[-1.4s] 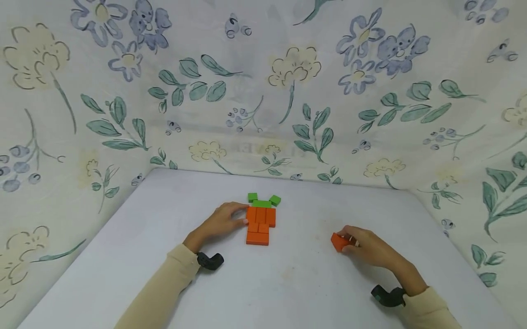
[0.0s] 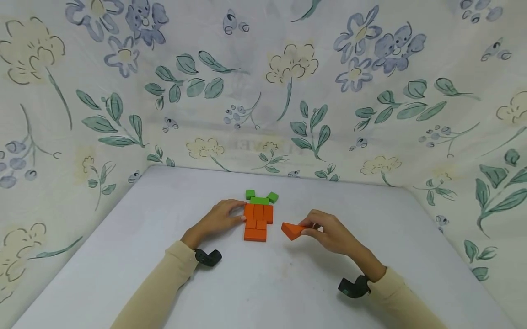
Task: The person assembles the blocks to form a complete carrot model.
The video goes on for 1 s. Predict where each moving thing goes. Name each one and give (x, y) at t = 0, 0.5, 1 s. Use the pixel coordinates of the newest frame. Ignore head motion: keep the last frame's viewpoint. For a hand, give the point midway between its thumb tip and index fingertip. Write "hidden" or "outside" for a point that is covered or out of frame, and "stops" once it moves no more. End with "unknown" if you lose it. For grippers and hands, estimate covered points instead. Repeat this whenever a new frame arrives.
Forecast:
orange triangular block: (291, 230) (257, 238) (253, 241)
right hand: (294, 232) (259, 237) (256, 241)

